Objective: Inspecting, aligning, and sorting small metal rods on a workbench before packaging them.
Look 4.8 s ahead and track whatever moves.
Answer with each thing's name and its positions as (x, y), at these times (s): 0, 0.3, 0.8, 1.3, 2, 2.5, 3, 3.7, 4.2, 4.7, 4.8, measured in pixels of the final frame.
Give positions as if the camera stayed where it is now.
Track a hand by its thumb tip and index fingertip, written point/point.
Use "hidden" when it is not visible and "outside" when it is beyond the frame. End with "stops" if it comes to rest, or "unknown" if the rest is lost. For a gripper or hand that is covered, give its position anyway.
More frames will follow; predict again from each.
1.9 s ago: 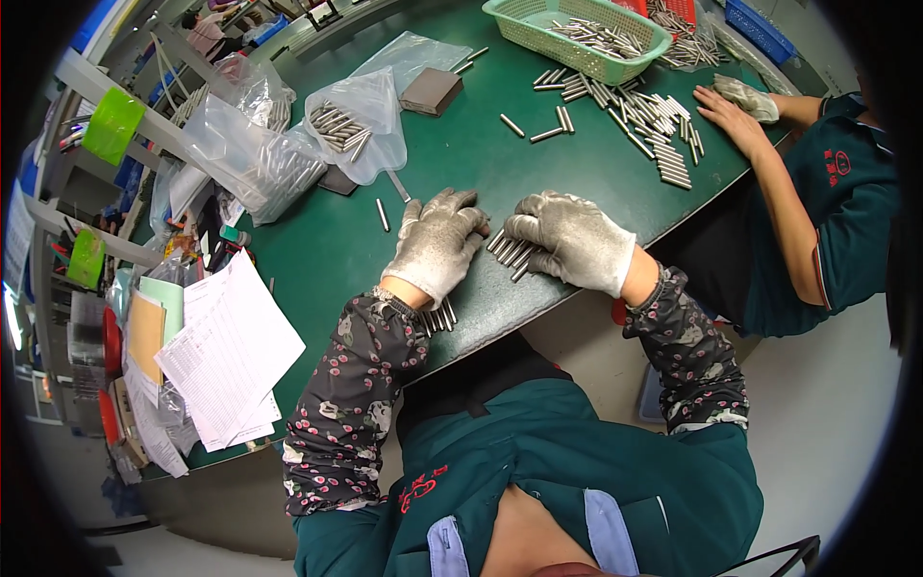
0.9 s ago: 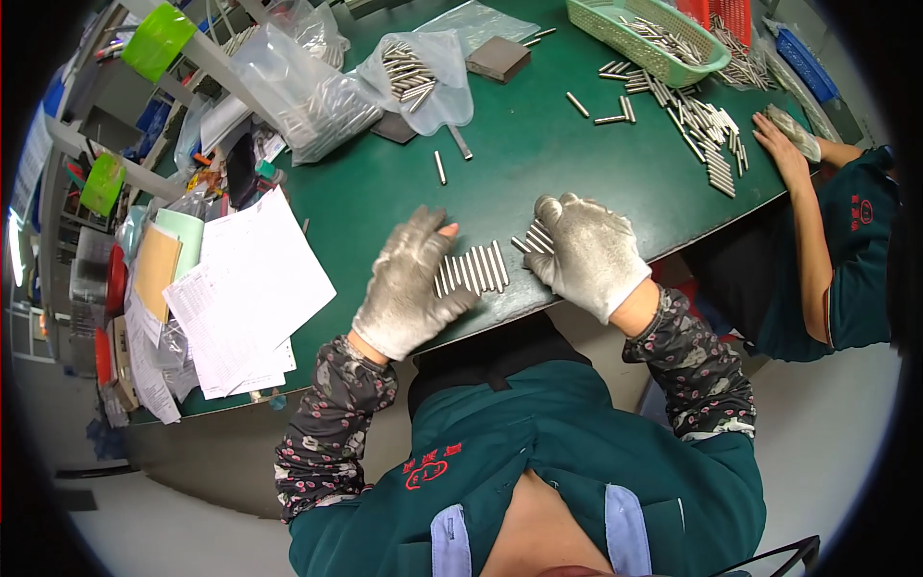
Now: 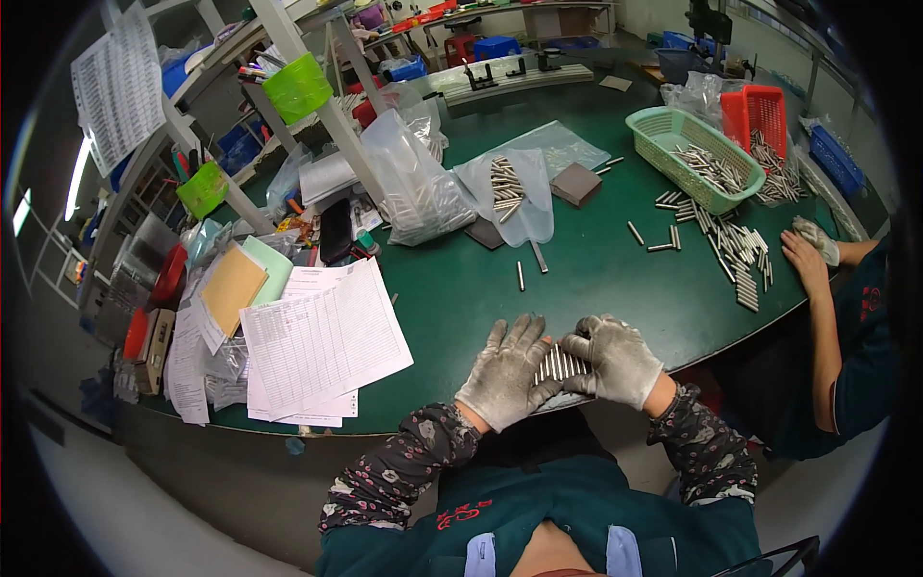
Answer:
bunch of metal rods: (560, 364) (560, 365) (558, 373) (558, 376) (530, 383) (561, 374) (568, 370) (530, 366) (540, 373) (554, 366) (557, 366)
left hand: (557, 385)/(544, 336) (555, 384)/(544, 338) (564, 405)/(548, 338) (566, 413)/(551, 341) (537, 430)/(523, 351) (564, 424)/(554, 344) (568, 431)/(556, 343) (518, 396)/(500, 325) (537, 398)/(527, 342) (553, 395)/(540, 342) (555, 395)/(543, 345)
right hand: (566, 386)/(564, 346) (567, 384)/(562, 346) (569, 406)/(563, 339) (572, 421)/(558, 349) (554, 431)/(527, 358) (586, 424)/(557, 353) (597, 422)/(569, 352) (555, 394)/(552, 327) (542, 404)/(547, 339) (598, 376)/(600, 346) (607, 372)/(602, 352)

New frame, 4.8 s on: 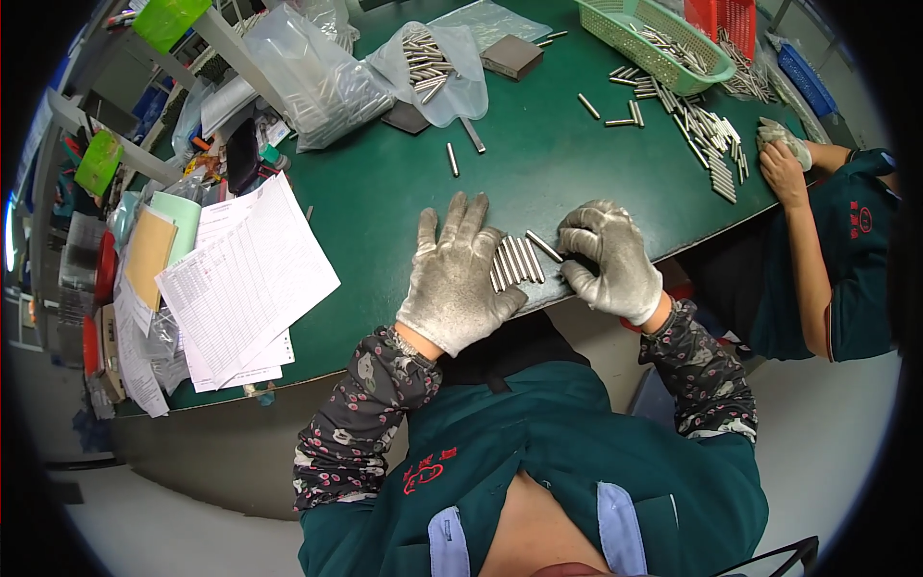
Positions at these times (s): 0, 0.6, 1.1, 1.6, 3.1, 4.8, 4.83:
brown sanding block: (511, 56) (511, 56) (511, 56) (511, 56) (511, 56) (540, 151) (540, 150)
bunch of metal rods: (511, 263) (510, 264) (477, 277) stops
small metal rod: (544, 247) (544, 256) (505, 232) (509, 222) (508, 228) (486, 214) (486, 213)
left hand: (513, 297)/(491, 239) (508, 289)/(490, 238) (509, 266)/(492, 211) (524, 265)/(510, 200) (490, 230)/(493, 197) (476, 203)/(473, 191) (475, 201)/(472, 190)
right hand: (572, 266)/(563, 242) (528, 294)/(517, 236) (506, 255)/(491, 214) (500, 239)/(478, 215) (519, 241)/(490, 201) (530, 195)/(548, 128) (532, 195)/(545, 131)

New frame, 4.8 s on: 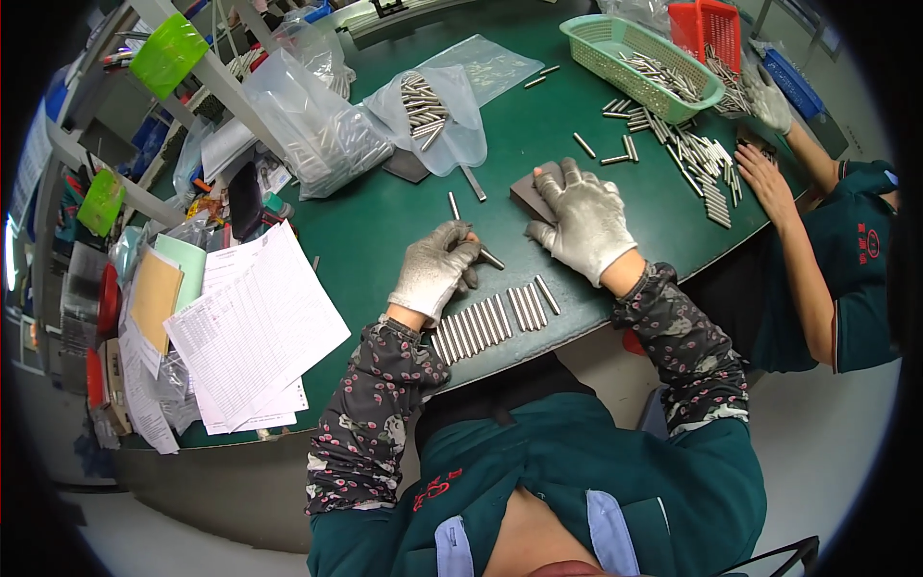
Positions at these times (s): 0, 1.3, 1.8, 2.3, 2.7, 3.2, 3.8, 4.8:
brown sanding block: (539, 192) (504, 247) (512, 235) (536, 208) (507, 246) (510, 250) (529, 230) (557, 203)
small metal rod: (489, 257) hidden hidden (493, 261) (493, 261) (494, 260) (495, 259) (562, 276)
left hand: (478, 246)/(474, 234) (475, 249)/(473, 238) (478, 248)/(476, 239) (479, 249)/(477, 240) (476, 242)/(473, 232) (477, 238)/(471, 228) (481, 244)/(477, 243) (424, 339)/(406, 308)
right hand: (534, 237)/(544, 172) (520, 277)/(498, 230) (533, 256)/(512, 215) (527, 264)/(511, 217) (522, 284)/(494, 247) (526, 278)/(502, 234) (537, 269)/(515, 220) (575, 292)/(587, 288)

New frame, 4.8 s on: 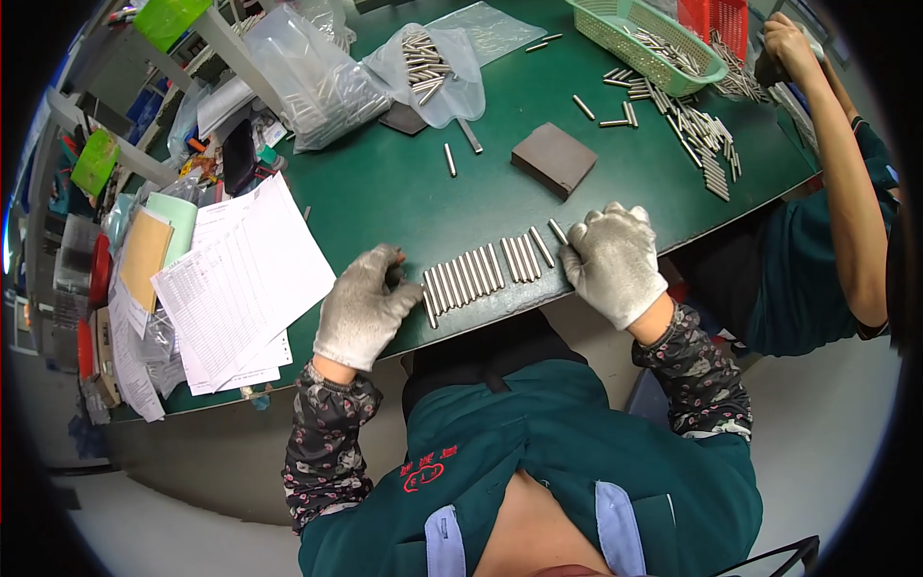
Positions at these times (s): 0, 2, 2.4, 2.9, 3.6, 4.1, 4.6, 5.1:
bunch of metal rods: (477, 273) (457, 296) (474, 300) hidden hidden (438, 237) stops
left hand: (415, 293)/(397, 261) (435, 299)/(434, 288) (465, 353)/(503, 339) (447, 330)/(489, 305) (476, 243)/(462, 242) (470, 250)/(453, 222) (463, 253)/(447, 201) (464, 257)/(445, 200)
right hand: (571, 251)/(584, 248) (456, 299)/(440, 264) (471, 322)/(452, 286) (459, 363)/(444, 321) (374, 201)/(405, 211) (450, 162)/(450, 194) (448, 217)/(437, 204) (449, 235)/(438, 211)

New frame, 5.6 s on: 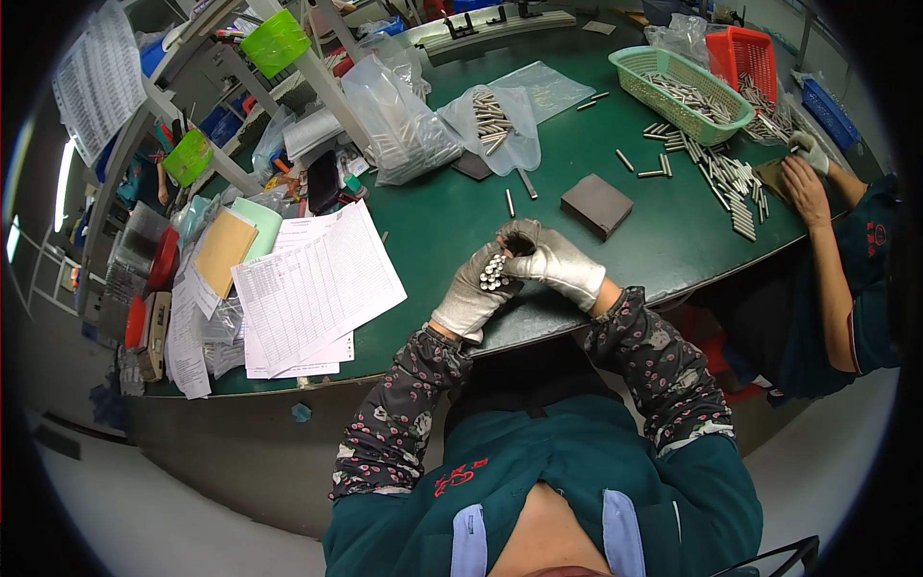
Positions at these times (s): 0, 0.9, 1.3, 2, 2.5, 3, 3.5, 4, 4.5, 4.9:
bunch of metal rods: (492, 273) (500, 266) (506, 262) (523, 255) (533, 270) (534, 259) (535, 267) (512, 143) (503, 130) (494, 117)
left hand: (519, 288)/(507, 238) (527, 282)/(512, 241) (523, 288)/(511, 224) (515, 253)/(483, 206) (524, 215)/(536, 237) (478, 200)/(525, 222) (506, 222)/(529, 226) (481, 229)/(493, 229) (478, 252)/(480, 248) (484, 232)/(486, 228)
right hand: (503, 267)/(496, 245) (466, 267)/(477, 251) (494, 218)/(492, 228) (515, 214)/(508, 224) (524, 229)/(505, 231) (523, 234)/(519, 240) (531, 232)/(517, 240) (507, 129)/(503, 137) (478, 126)/(480, 124) (572, 190)/(573, 171)

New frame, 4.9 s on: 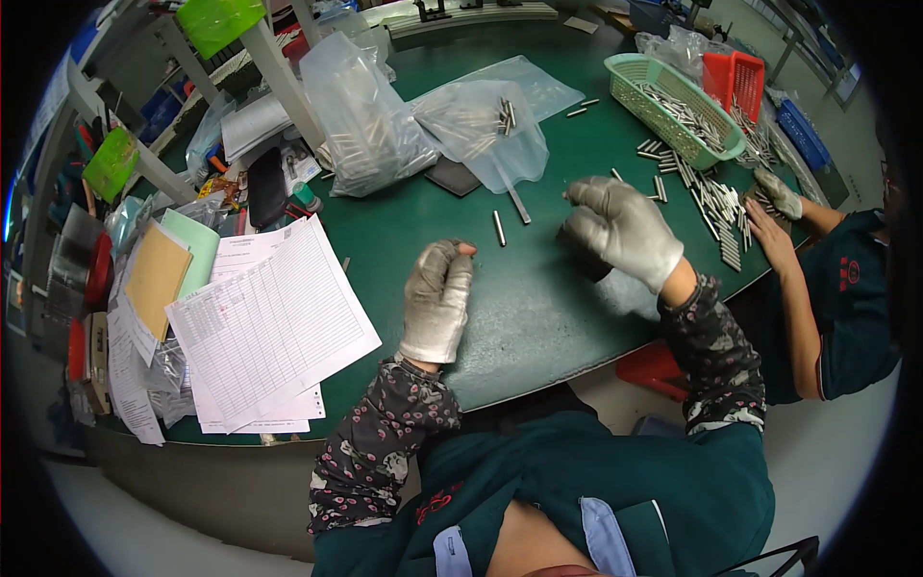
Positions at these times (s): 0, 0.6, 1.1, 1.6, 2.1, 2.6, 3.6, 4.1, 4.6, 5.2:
brown sanding block: (590, 257) (584, 235) (567, 216) (561, 150) stops
small metal rod: (499, 228) (491, 221) (400, 191) (405, 193) stops
bunch of metal rods: (662, 159) (662, 159) (662, 159) (665, 168) (668, 176) (669, 177) (643, 193) (634, 204) (611, 268) (535, 302)
small metal rod: (590, 102) (590, 102) (590, 102) (590, 102) (590, 102) (588, 103) (600, 136) stops
left hand: (466, 261)/(467, 256) (482, 232)/(461, 231) (392, 197)/(378, 201) (464, 218)/(463, 200) (548, 176)/(549, 158) (584, 133)/(580, 107) (647, 174)/(651, 160) (619, 200)/(632, 187) (601, 286)/(606, 253) (522, 349)/(523, 286)
right hand: (573, 219)/(571, 194) (583, 275)/(589, 226) (578, 250)/(584, 207) (627, 162)/(638, 147) (614, 171)/(623, 154) (613, 199)/(620, 175) (655, 179)/(665, 170) (624, 204)/(639, 177) (600, 280)/(606, 232) (551, 286)/(557, 230)

